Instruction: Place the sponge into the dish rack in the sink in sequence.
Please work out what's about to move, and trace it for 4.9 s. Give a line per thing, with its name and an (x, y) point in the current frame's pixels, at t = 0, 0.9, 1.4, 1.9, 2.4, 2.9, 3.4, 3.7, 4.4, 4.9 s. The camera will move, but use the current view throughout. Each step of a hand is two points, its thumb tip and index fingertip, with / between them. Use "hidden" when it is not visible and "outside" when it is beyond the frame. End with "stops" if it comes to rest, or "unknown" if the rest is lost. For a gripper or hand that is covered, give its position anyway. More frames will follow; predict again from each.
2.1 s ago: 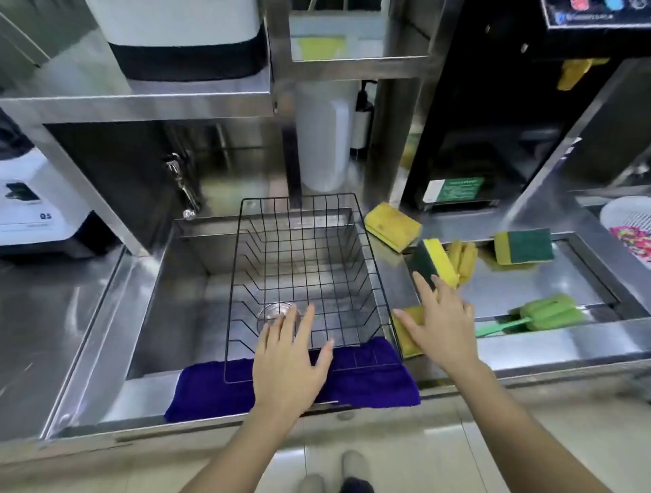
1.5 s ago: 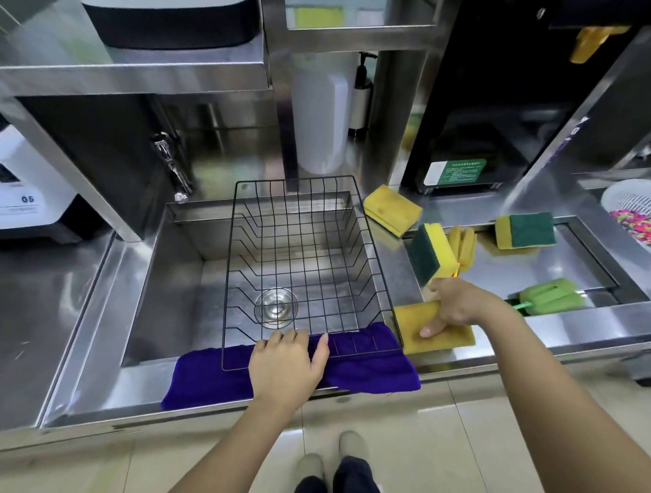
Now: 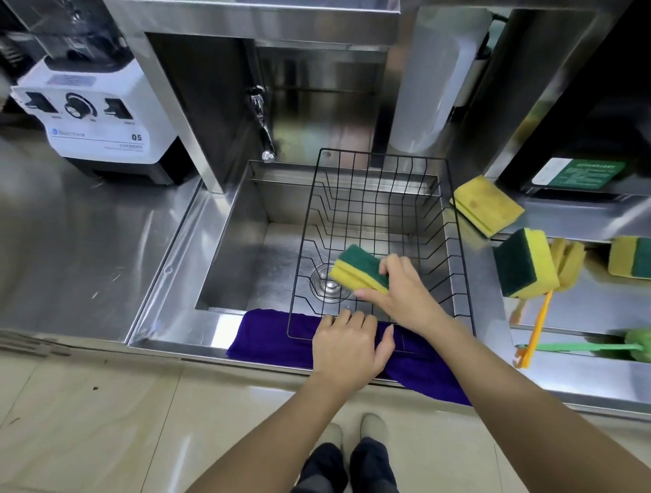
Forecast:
yellow and green sponge: (361, 271) (343, 302) stops
yellow and dark green sponge: (526, 263) (526, 263) (544, 274) (534, 244) (404, 202) (351, 259) stops
yellow and green sponge: (487, 205) (487, 205) (487, 205) (487, 205) (487, 205) (487, 205) (487, 205) (487, 205) (476, 201) (483, 184)
left hand: (384, 321)/(362, 333) (398, 326)/(379, 326) (440, 333)/(404, 333) (438, 330)/(404, 330) (399, 318)/(368, 318) (400, 318)/(370, 317) (399, 319)/(369, 322) (448, 339)/(409, 337) (482, 350)/(436, 323) (486, 351)/(439, 325)
right hand: (354, 293)/(381, 274) (379, 304)/(353, 300) (488, 233)/(522, 206) (524, 263)/(569, 259) (414, 205)/(439, 192) (363, 250)/(370, 237) (362, 256)/(371, 246) (419, 245)/(417, 231) (466, 223)/(497, 210) (473, 203)/(502, 190)

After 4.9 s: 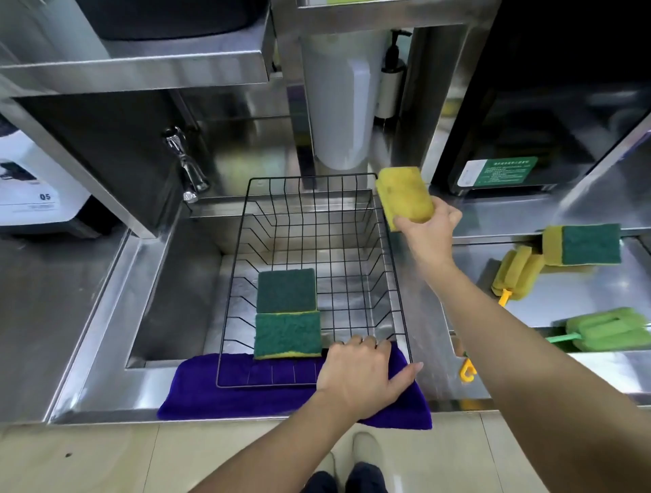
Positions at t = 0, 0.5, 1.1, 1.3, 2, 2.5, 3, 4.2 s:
yellow and green sponge: (405, 196) (318, 200) (289, 242) (283, 247) (289, 252) stops
yellow and green sponge: (582, 245) (582, 245) (582, 245) (582, 245) (582, 245) (582, 245) (588, 244) (537, 170)
left hand: (419, 370)/(382, 344) (339, 332)/(317, 344) (339, 332)/(318, 344) (339, 333)/(318, 343) (337, 336)/(319, 347) (399, 373)/(366, 355) (420, 376)/(388, 366) (424, 370)/(388, 364)
right hand: (398, 216)/(426, 199) (319, 228)/(332, 195) (307, 256)/(298, 229) (288, 248)/(288, 237) (301, 268)/(303, 236) (354, 239)/(365, 209) (549, 257)/(565, 237) (522, 176)/(568, 148)

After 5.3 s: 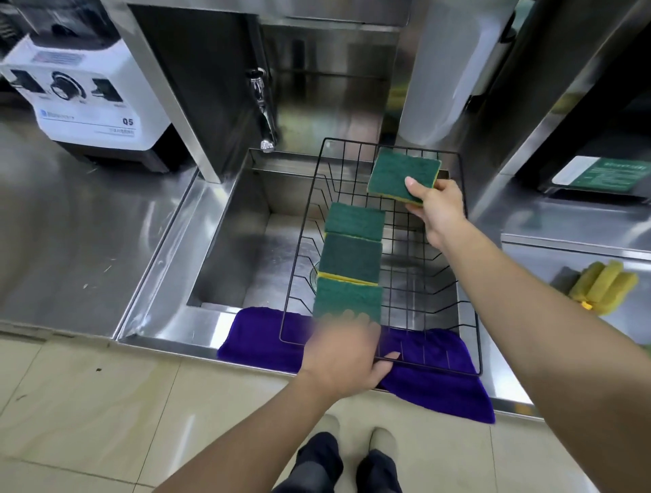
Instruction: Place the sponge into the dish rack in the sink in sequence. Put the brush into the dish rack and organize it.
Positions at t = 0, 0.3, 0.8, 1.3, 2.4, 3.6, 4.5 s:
yellow and green sponge: (404, 176) (374, 173) (357, 188) stops
yellow sponge brush with orange handle: (589, 303) (589, 303) (589, 303) (589, 303) (579, 318) (397, 248) (393, 253)
left hand: (391, 347)/(362, 333) (392, 346)/(362, 335) (393, 346)/(362, 337) (393, 352)/(364, 342) (476, 385)/(448, 336) (431, 363)/(392, 343) (468, 372)/(428, 334)
right hand: (406, 182)/(422, 183) (383, 171)/(403, 177) (361, 187)/(380, 192) (363, 202)/(376, 201) (567, 317)/(580, 322) (397, 249)/(402, 248) (432, 246)/(426, 247)

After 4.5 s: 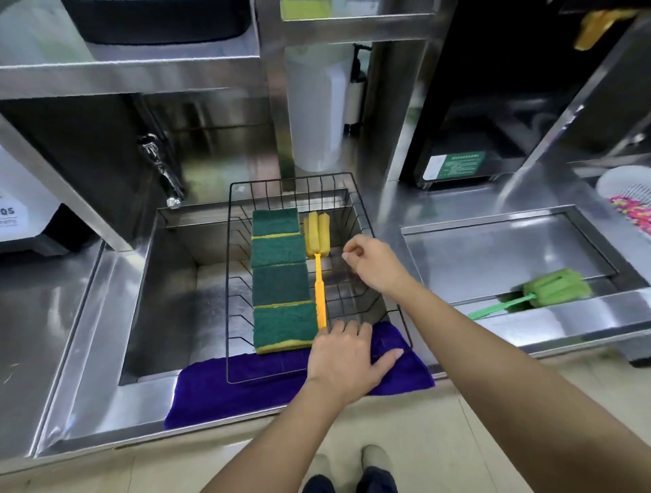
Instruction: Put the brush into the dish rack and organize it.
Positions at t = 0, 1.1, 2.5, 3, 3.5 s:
yellow sponge brush with orange handle: (318, 266) (318, 266) (318, 266) (318, 259) (320, 280)
green sponge brush: (531, 297) (524, 298) (345, 258) stops
left hand: (401, 349)/(366, 330) (418, 335)/(385, 326) (406, 334)/(378, 326) (339, 272)/(338, 270) (338, 250)/(326, 205)
right hand: (345, 253)/(342, 256) (501, 298)/(488, 292) (353, 288)/(342, 280) (351, 258)/(352, 236) (332, 252)/(332, 201)

